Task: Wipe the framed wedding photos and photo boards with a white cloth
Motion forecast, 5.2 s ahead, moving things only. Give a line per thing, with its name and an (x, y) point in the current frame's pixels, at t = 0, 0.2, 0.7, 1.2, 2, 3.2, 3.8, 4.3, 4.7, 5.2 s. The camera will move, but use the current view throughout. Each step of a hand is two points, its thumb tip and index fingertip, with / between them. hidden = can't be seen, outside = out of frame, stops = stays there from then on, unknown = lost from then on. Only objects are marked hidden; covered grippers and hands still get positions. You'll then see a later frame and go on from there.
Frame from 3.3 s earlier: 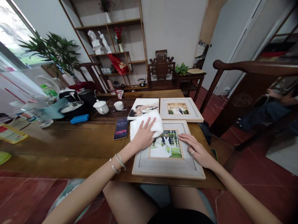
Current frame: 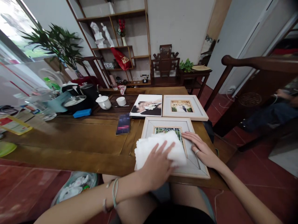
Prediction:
white cloth: (160, 151) (153, 128) (174, 182) (162, 128) (146, 127) (181, 170) (173, 126) (174, 162) (158, 125) (165, 159)
left hand: (176, 167)/(172, 163) (169, 137)/(166, 135) (195, 207)/(187, 193) (174, 137)/(173, 134) (154, 135)/(156, 134) (198, 199)/(195, 185) (176, 138)/(181, 134) (184, 183)/(185, 174) (164, 135)/(168, 133) (175, 177)/(176, 171)

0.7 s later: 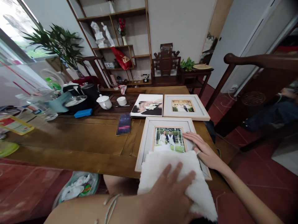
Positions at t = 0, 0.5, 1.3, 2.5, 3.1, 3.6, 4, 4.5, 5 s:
white cloth: (175, 183) (163, 129) (146, 127) (182, 171) (174, 127) (174, 163) (159, 125) (166, 160) (155, 121)
left hand: (196, 209)/(188, 195) (174, 137)/(174, 134) (154, 135)/(157, 134) (200, 200)/(196, 187) (177, 138)/(182, 134) (185, 184)/(185, 175) (165, 135)/(169, 133) (175, 178)/(177, 172) (160, 134)/(162, 134)

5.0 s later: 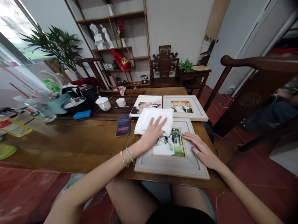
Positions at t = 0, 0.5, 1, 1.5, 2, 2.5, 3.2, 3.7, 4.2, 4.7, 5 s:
white cloth: (154, 122) (157, 159) (150, 125) (152, 150) (149, 126) (158, 153) (160, 153) (155, 131) (157, 170) (147, 147) (163, 152)
left hand: (159, 135)/(161, 135) (166, 178)/(167, 169) (157, 136)/(160, 133) (156, 167)/(160, 162) (155, 138)/(158, 134) (164, 169)/(167, 163) (172, 169)/(172, 163) (165, 144)/(166, 140) (166, 187)/(169, 179) (158, 164)/(157, 160) (173, 169)/(174, 163)

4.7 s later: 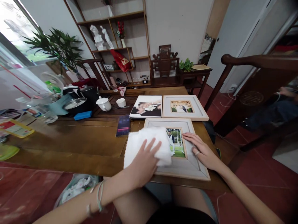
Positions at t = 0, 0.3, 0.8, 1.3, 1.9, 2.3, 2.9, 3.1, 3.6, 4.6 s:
white cloth: (148, 147) (163, 152) (180, 170) (165, 147) (173, 120) (165, 122) (157, 169) (149, 140) (153, 161) (168, 173)
left hand: (158, 165)/(158, 161) (173, 169)/(175, 163) (194, 194)/(194, 185) (174, 165)/(175, 160) (174, 132)/(179, 131) (164, 132)/(169, 133) (166, 190)/(166, 183) (158, 155)/(160, 150) (164, 178)/(166, 174) (181, 189)/(183, 181)

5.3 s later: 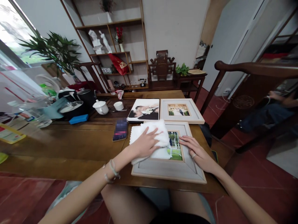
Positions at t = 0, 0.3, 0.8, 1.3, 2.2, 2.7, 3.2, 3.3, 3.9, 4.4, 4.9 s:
white cloth: (149, 139) (146, 178) (162, 138) (155, 148) (164, 167) (175, 129) (150, 143) (158, 164) (148, 135) (151, 149) (154, 146)
left hand: (159, 147)/(161, 146) (159, 193)/(162, 190) (172, 149)/(173, 145) (168, 157)/(168, 153) (182, 167)/(179, 162) (178, 136)/(182, 137) (155, 155)/(159, 154) (163, 179)/(166, 173) (152, 148)/(157, 146) (159, 164)/(161, 159) (163, 163)/(164, 157)

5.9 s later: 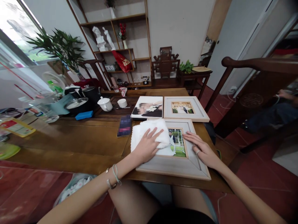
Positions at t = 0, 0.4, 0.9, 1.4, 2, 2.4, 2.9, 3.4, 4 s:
white cloth: (150, 136) (156, 139) (168, 163) (163, 131) (159, 135) (179, 125) (146, 128) (149, 145) (156, 177)
left hand: (159, 150)/(160, 147) (165, 151)/(167, 148) (181, 178)/(181, 170) (173, 144)/(173, 141) (167, 147)/(170, 143) (178, 134)/(188, 134) (146, 142)/(154, 140) (156, 161)/(161, 154) (163, 194)/(168, 183)

